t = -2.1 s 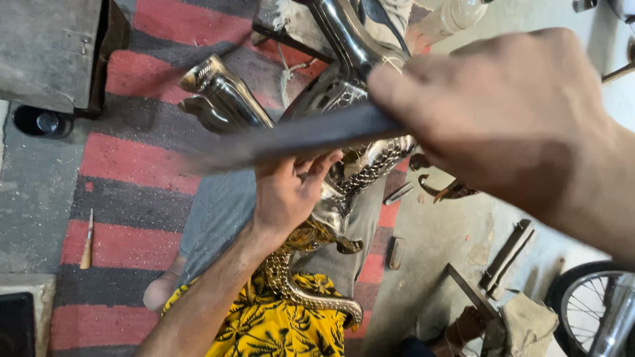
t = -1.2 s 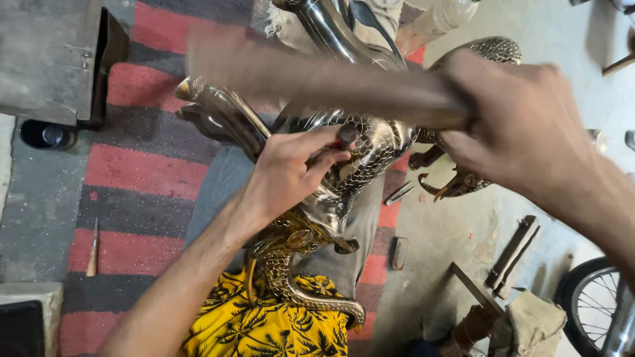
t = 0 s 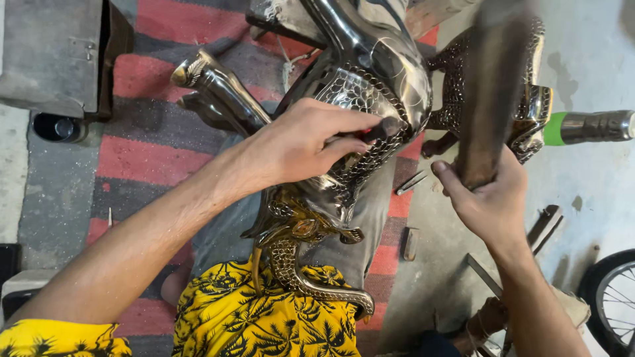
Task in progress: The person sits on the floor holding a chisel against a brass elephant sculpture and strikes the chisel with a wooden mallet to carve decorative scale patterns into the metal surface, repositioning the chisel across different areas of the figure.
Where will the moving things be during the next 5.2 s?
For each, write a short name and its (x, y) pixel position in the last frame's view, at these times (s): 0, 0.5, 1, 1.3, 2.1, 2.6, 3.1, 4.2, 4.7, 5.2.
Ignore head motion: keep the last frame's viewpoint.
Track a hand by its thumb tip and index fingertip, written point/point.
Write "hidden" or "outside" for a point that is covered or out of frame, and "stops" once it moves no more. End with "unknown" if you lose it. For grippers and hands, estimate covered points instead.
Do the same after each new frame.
dark wooden mallet stick: (491, 99) (501, 118) (466, 139) (474, 118) (348, 119) (358, 122) (298, 91) (419, 92) (415, 170) (441, 198)
dark steel chisel with red band: (377, 132) (377, 155) (371, 157) (362, 153) (313, 153) (309, 156) (319, 148) (360, 145) (371, 166) (380, 186)
left hand: (365, 147)/(385, 115) (359, 161)/(390, 141) (347, 157)/(383, 146) (343, 160)/(366, 143) (331, 161)/(329, 143) (335, 157)/(332, 141) (335, 158)/(333, 144) (345, 160)/(359, 135) (346, 166)/(389, 156) (350, 173)/(387, 188)
right hand: (441, 166)/(462, 161) (455, 170)/(475, 154) (449, 170)/(474, 172) (448, 156)/(473, 161) (446, 125)/(454, 106) (454, 124)/(456, 109) (418, 112)/(427, 76) (461, 146)/(488, 132) (435, 180)/(446, 178) (409, 195)/(423, 207)

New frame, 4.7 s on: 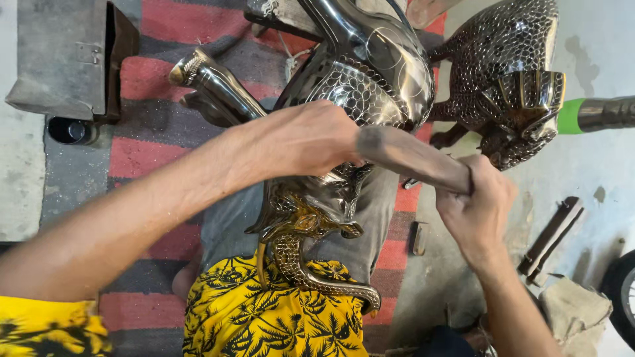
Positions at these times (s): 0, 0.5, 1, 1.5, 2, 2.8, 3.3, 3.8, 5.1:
dark wooden mallet stick: (422, 163) (450, 191) (446, 206) (496, 211) (446, 203) (457, 134) (380, 110) (383, 105) (466, 185)
dark steel chisel with red band: (374, 160) (384, 180) (395, 183) (388, 165) (388, 183) (380, 144) (339, 133) (329, 129) (390, 173)
left hand: (349, 160)/(393, 149) (354, 167)/(392, 182) (364, 161)/(395, 175) (364, 171)/(403, 158) (359, 170)/(405, 178) (353, 151)/(382, 132) (346, 145)/(346, 125) (344, 138)/(346, 115) (367, 171)/(406, 167)
right hand: (443, 173)/(455, 170) (417, 188)/(431, 201) (405, 207)/(419, 213) (408, 207)/(418, 212) (415, 212)/(432, 211) (468, 169)/(486, 159) (470, 134)/(484, 121) (468, 146)/(476, 125) (423, 198)/(437, 210)

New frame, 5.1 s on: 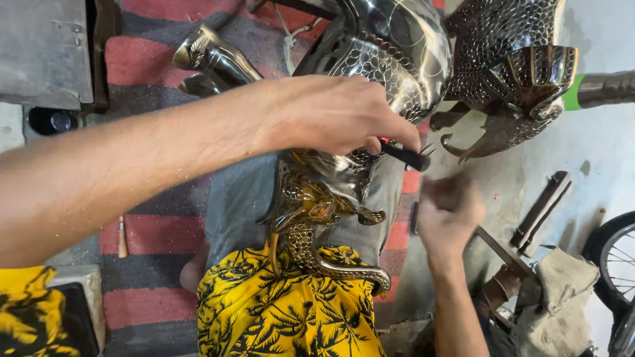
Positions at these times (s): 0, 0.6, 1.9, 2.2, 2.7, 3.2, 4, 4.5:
dark wooden mallet stick: (471, 164) (475, 244) (398, 27) (354, 83) (362, 55) (497, 41) (432, 107) (442, 129)
dark steel chisel with red band: (400, 154) (388, 179) (336, 98) (323, 120) (354, 99) (388, 98) (395, 125) (396, 132)
left hand: (376, 152)/(417, 147) (361, 155)/(404, 184) (350, 113)/(339, 89) (350, 115)/(346, 105) (360, 112)/(357, 96) (380, 119)/(392, 82) (377, 139)/(427, 115) (365, 125)/(403, 126)
right hand: (427, 178)/(442, 189) (421, 178)/(425, 186) (469, 86)/(474, 20) (451, 72)/(453, 48) (476, 74)/(478, 36) (485, 99)/(532, 69) (463, 151)/(484, 149) (427, 171)/(445, 166)

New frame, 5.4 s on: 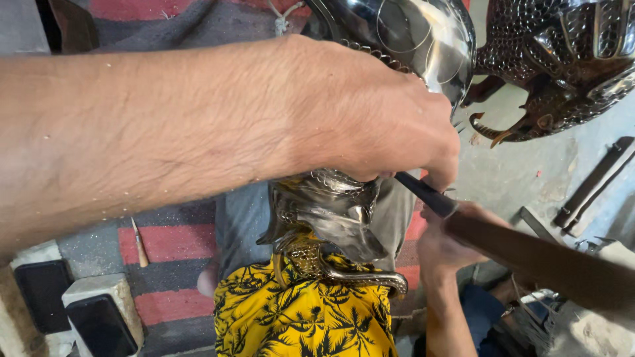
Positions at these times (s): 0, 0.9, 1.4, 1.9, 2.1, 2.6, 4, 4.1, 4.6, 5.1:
dark wooden mallet stick: (541, 260) (530, 220) (540, 219) (570, 179) (558, 110) (601, 55) (496, 209) (491, 233) (582, 108) (528, 27)
dark steel chisel with red band: (422, 191) (440, 173) (435, 180) (438, 154) (457, 125) (376, 103) (417, 176) (414, 179) (353, 94) (341, 98)
left hand: (388, 159)/(433, 179) (385, 159)/(445, 161) (387, 151)/(438, 167) (388, 143)/(451, 136) (414, 136)/(477, 101) (376, 129)/(367, 94) (383, 152)/(436, 179) (379, 150)/(430, 179) (365, 120)/(364, 68) (356, 115)/(342, 85)
right hand: (453, 201)/(476, 206) (443, 198)/(464, 208) (438, 193)/(458, 197) (481, 174)/(495, 177) (473, 177)/(496, 160) (533, 116)/(528, 94) (435, 178)/(441, 185) (429, 176)/(443, 185) (463, 155)/(478, 149) (522, 90)/(556, 45)

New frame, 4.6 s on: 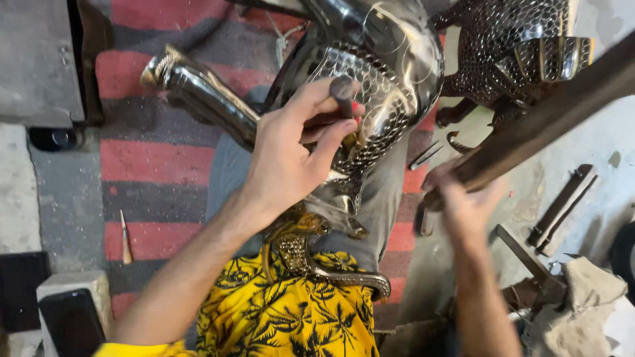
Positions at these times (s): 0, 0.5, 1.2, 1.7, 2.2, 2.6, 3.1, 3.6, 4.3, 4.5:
dark wooden mallet stick: (536, 129) (481, 52) (458, 52) (523, 205) (490, 123) (442, 52) (377, 79) (346, 76) (569, 59) (426, 76)
dark steel chisel with red band: (344, 99) (334, 105) (379, 108) (400, 159) (359, 90) (349, 102) (343, 110) (336, 111) (363, 111) (371, 112)
left hand: (354, 122)/(354, 78) (346, 122)/(335, 94) (368, 128)/(383, 93) (364, 142)/(414, 153) (360, 117)/(365, 69) (349, 123)/(350, 86) (347, 118)/(341, 100) (345, 124)/(345, 104) (356, 131)/(365, 96) (361, 137)/(375, 105)
right hand: (439, 168)/(452, 163) (479, 101)/(501, 66) (484, 136)/(519, 112) (430, 180)/(435, 190) (413, 173)/(424, 171) (488, 128)/(519, 97) (479, 102)/(497, 71) (470, 96)/(477, 58) (490, 116)/(520, 72) (489, 136)/(508, 103)

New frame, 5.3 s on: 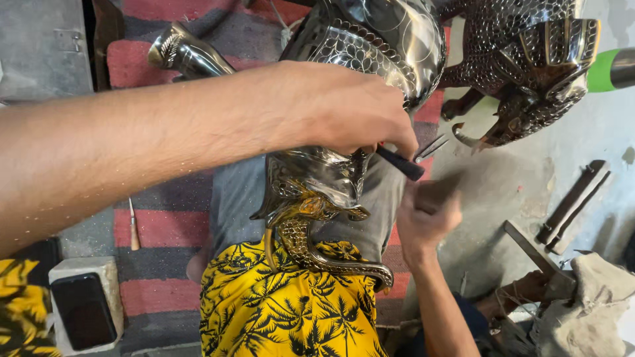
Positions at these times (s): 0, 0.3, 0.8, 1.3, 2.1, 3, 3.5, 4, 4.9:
dark wooden mallet stick: (458, 180) (466, 160) (554, 109) (429, 75) (393, 30) (501, 67) (474, 100) (530, 125) (474, 135)
dark steel chisel with red band: (397, 162) (409, 167) (379, 94) (374, 99) (356, 92) (385, 107) (387, 118) (391, 131) (385, 80)
left hand: (358, 144)/(395, 156) (377, 139)/(404, 152) (366, 115)/(378, 75) (371, 116)/(393, 73) (351, 114)/(350, 88) (365, 124)/(401, 85) (361, 129)/(399, 103) (364, 131)/(399, 119) (369, 111)/(387, 56)
right hand: (410, 178)/(422, 188) (411, 169)/(427, 178) (463, 153)/(486, 141) (490, 130)/(501, 97) (477, 84)/(506, 57) (460, 147)/(478, 115) (469, 137)/(498, 133) (456, 150)/(468, 158) (405, 181)/(410, 184)

